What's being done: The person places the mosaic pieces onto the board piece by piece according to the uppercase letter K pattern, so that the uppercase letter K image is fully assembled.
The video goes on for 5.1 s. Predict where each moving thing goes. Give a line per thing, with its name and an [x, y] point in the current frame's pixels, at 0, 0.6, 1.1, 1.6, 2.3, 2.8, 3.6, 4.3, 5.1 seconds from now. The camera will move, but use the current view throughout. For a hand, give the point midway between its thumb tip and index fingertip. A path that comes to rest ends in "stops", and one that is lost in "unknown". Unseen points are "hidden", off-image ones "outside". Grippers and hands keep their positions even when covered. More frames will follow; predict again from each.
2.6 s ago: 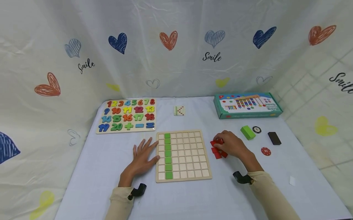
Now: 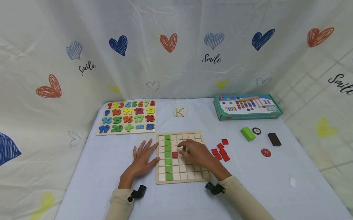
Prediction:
red square mosaic tile: [225, 142] [225, 142] [225, 141] [226, 139] [185, 146] [181, 148] stops
right hand: [184, 151] [223, 143] [228, 143] [228, 142] [188, 146] [184, 147] [184, 147] [210, 142] [225, 146]

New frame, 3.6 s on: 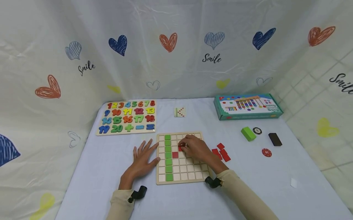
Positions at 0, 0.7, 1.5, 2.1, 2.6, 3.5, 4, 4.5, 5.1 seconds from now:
red square mosaic tile: [221, 146] [221, 146] [220, 145] [214, 141] [192, 140] [186, 142] stops
right hand: [185, 147] [210, 142] [225, 146] [219, 141] [196, 140] [191, 141] [201, 139] [222, 152] [220, 152]

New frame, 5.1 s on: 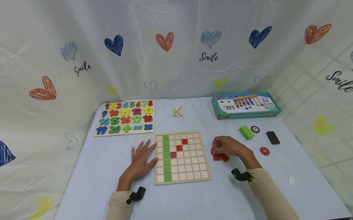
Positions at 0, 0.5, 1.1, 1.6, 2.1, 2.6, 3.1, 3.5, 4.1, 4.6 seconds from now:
red square mosaic tile: [213, 151] [213, 150] [191, 133] stops
red square mosaic tile: [222, 155] [222, 155] [222, 155] [222, 155] [222, 155] [222, 155] [221, 153] [220, 151] [188, 153] [180, 161]
right hand: [218, 152] [218, 150] [197, 134] [196, 135] [196, 135] [220, 146] [227, 155] [224, 154] [192, 154] [184, 162]

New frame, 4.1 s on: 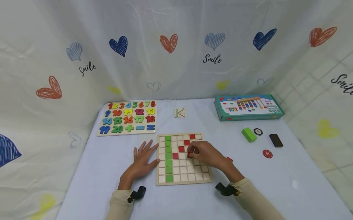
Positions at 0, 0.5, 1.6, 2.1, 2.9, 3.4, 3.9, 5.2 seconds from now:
red square mosaic tile: [190, 154] [183, 162] stops
red square mosaic tile: [218, 159] [218, 159] hidden [218, 158] [192, 162] [190, 169] stops
right hand: [194, 155] [186, 163] [218, 156] [222, 158] [195, 162] [194, 169] [196, 168] [234, 163]

